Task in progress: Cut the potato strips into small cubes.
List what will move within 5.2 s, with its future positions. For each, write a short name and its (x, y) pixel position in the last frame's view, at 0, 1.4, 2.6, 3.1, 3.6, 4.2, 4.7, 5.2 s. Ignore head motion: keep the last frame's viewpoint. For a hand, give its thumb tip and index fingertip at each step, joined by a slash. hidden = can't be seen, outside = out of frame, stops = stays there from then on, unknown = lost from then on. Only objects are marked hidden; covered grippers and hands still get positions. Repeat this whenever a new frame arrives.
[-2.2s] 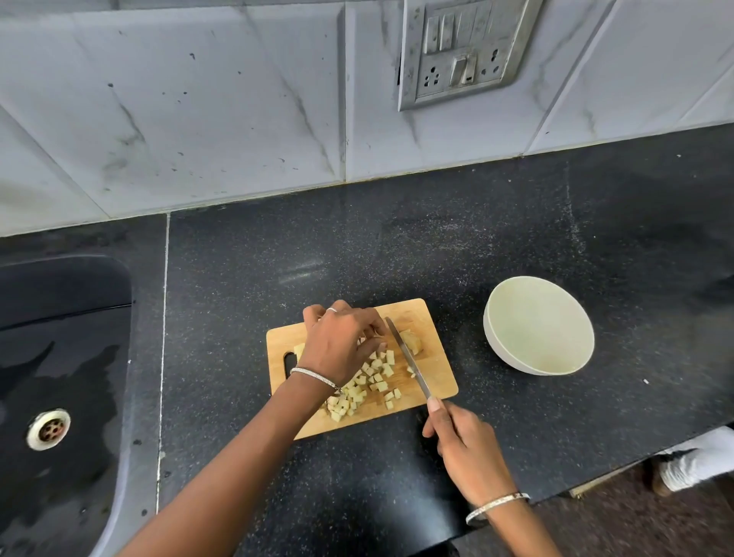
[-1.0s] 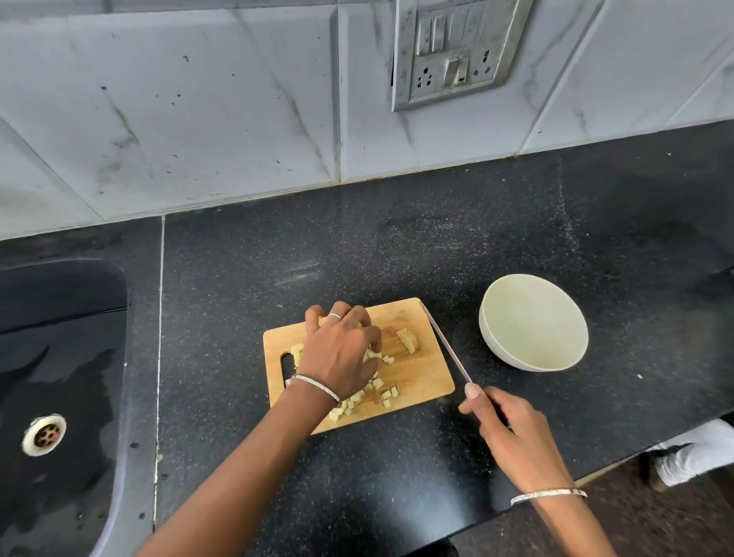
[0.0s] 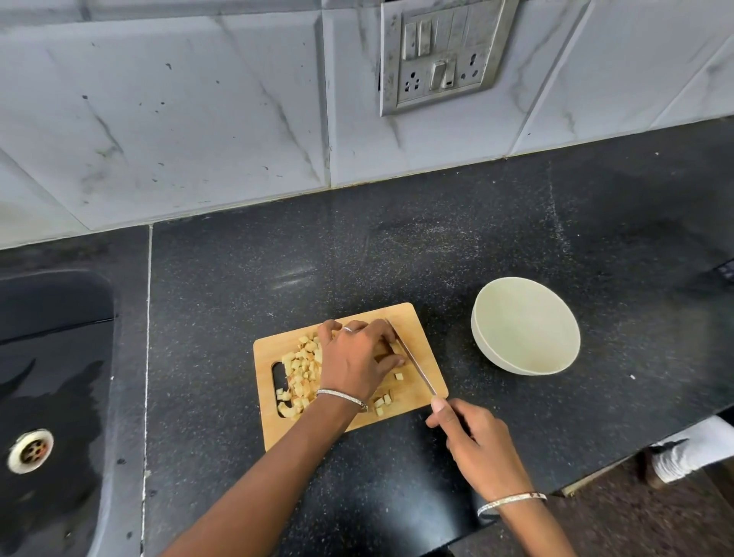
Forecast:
black-handled kitchen knife: (425, 380) (410, 384) (409, 390) (409, 386) (400, 388) (415, 403) (418, 385) (414, 384)
left hand: (405, 355)/(391, 339) (387, 350)/(380, 339) (382, 351)/(377, 346) (383, 351)/(378, 345) (375, 355)/(376, 353) (377, 346)/(374, 337) (381, 343)/(379, 330) (371, 341)/(384, 323)
right hand: (439, 398)/(430, 424) (421, 404)/(419, 428) (424, 406)/(427, 438) (422, 403)/(425, 435) (406, 405)/(409, 411) (429, 418)/(432, 456) (430, 401)/(427, 432) (426, 398)/(426, 423)

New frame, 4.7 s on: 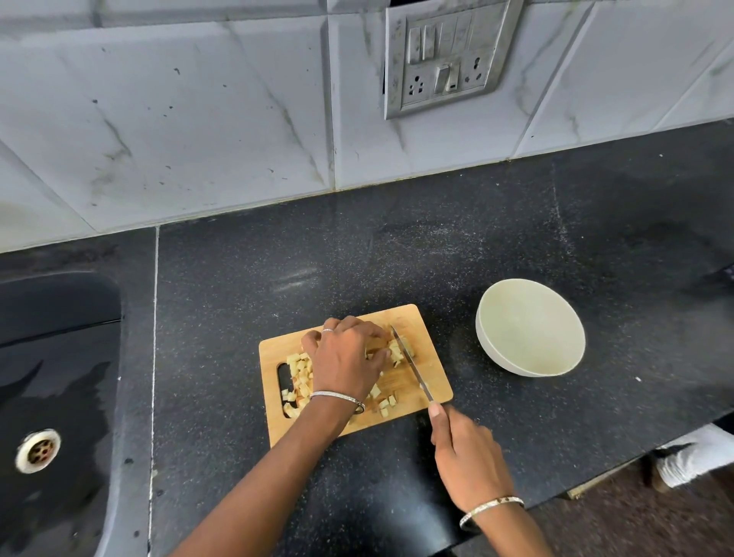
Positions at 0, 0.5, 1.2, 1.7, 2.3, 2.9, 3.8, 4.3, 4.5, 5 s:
black-handled kitchen knife: (423, 386) (419, 386) (423, 388) (450, 378) (449, 381) (423, 390) (411, 385) (427, 384) (436, 373) (425, 388)
potato strip: (407, 347) (407, 347) (407, 347) (404, 346) (399, 348) (388, 353) (388, 358) hidden hidden hidden
left hand: (386, 344)/(384, 332) (376, 342)/(389, 325) (353, 333)/(364, 326) (399, 335)/(396, 326) (408, 356)/(399, 334) (392, 350)/(388, 342) (385, 349)/(385, 348) (382, 338)/(386, 339) (375, 333)/(382, 331) (328, 341)/(337, 331)
right hand: (436, 402)/(432, 434) (431, 399)/(431, 424) (440, 393)/(448, 434) (462, 390)/(453, 429) (458, 397)/(450, 436) (435, 406)/(429, 433) (418, 403)/(417, 416) (440, 400)/(438, 442) (447, 389)/(444, 419) (436, 401)/(432, 430)

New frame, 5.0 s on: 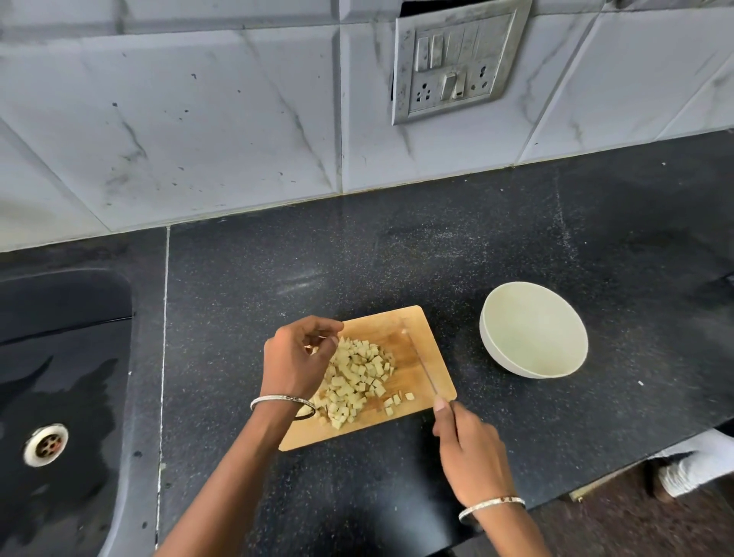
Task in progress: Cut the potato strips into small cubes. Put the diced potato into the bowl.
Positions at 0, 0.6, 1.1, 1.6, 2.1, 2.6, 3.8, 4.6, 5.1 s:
black-handled kitchen knife: (431, 382) (423, 394) (457, 393) (455, 373) stops
diced potato: (353, 378) (353, 378) (353, 378) (353, 378) (337, 379) (341, 372) (419, 329) (552, 337) (358, 385)
left hand: (335, 339)/(343, 329) (382, 364)/(389, 344) (359, 343)/(361, 333) (324, 414)/(300, 344) (335, 422)/(307, 344) (344, 411)/(330, 338) (411, 366)/(403, 311) (531, 328)/(527, 296) (527, 302)/(548, 300)
right hand: (440, 399)/(436, 428) (433, 407)/(437, 448) (468, 410)/(466, 440) (453, 404)/(470, 393) (361, 423)/(383, 340) (354, 420)/(354, 337) (413, 371)/(418, 329) (556, 341)/(539, 313) (578, 306)/(571, 301)

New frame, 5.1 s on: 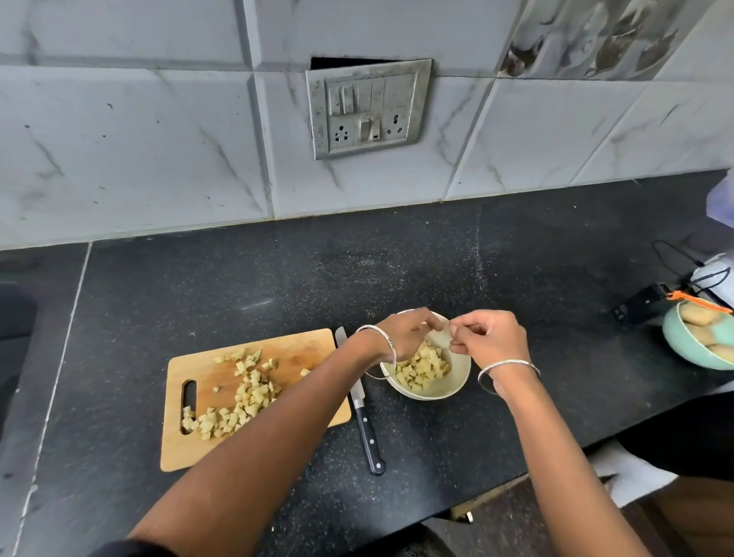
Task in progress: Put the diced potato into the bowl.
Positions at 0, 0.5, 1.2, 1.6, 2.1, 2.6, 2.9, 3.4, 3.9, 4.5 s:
diced potato: (237, 400) (237, 400) (230, 416) (234, 416) (226, 422) (260, 381) (260, 381) (249, 424) (252, 408) (250, 414)
left hand: (415, 328)/(436, 328) (274, 346)/(272, 321) (187, 426)/(186, 398) (194, 433)/(190, 415) (191, 418)/(200, 405) (151, 391)/(161, 387) (147, 407)/(170, 400) (161, 404)/(185, 398) (194, 431)/(194, 428) (225, 405)/(230, 403)
right hand: (458, 333)/(451, 329) (342, 371)/(331, 371) (222, 366)/(230, 360) (234, 374)/(236, 368) (212, 372)/(194, 380) (165, 448)/(173, 419) (177, 438)/(175, 432) (208, 415)/(206, 412) (242, 353)/(234, 356) (245, 384)/(249, 386)

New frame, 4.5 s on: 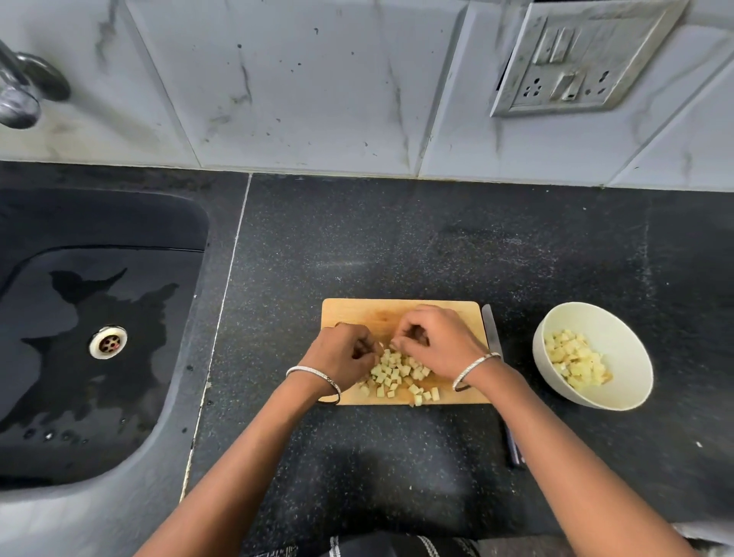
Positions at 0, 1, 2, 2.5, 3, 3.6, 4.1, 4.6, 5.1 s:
diced potato: (396, 370) (403, 355) (407, 360) (410, 356) (420, 344) (563, 324) (568, 364) (413, 363) (413, 363)
left hand: (374, 355)/(378, 355) (386, 383)/(383, 334) (406, 406)/(392, 321) (408, 388)/(403, 325) (420, 379)/(413, 333) (562, 366)/(551, 339) (579, 337)/(579, 335) (484, 309)/(492, 299) (396, 411)/(371, 335)
right hand: (395, 339)/(399, 342) (403, 384)/(416, 326) (416, 397)/(423, 334) (408, 386)/(411, 330) (418, 371)/(418, 335) (566, 361)/(554, 333) (595, 369)/(582, 347) (583, 347)/(573, 353) (456, 336)/(448, 320)

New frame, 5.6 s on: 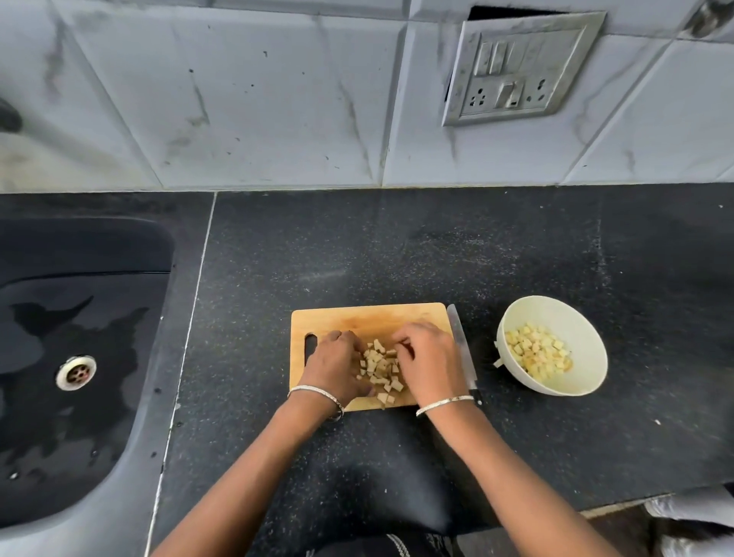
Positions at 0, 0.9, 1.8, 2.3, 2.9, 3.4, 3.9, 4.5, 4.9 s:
diced potato: (380, 368) (383, 375) (378, 369) (416, 349) (553, 357) (539, 356) stops
left hand: (376, 394)/(364, 348) (373, 412)/(361, 350) (378, 390)/(375, 361) (401, 369)/(409, 344) (539, 336)/(555, 323) (492, 306)/(515, 308) (341, 365)/(347, 341) (369, 410)/(363, 371) (362, 404)/(362, 378)
right hand: (403, 343)/(393, 336) (391, 436)/(399, 347) (376, 396)/(377, 353) (412, 381)/(412, 352) (557, 367)/(552, 337) (538, 335)/(529, 334) (386, 348)/(362, 333) (418, 377)/(400, 355) (390, 432)/(374, 386)

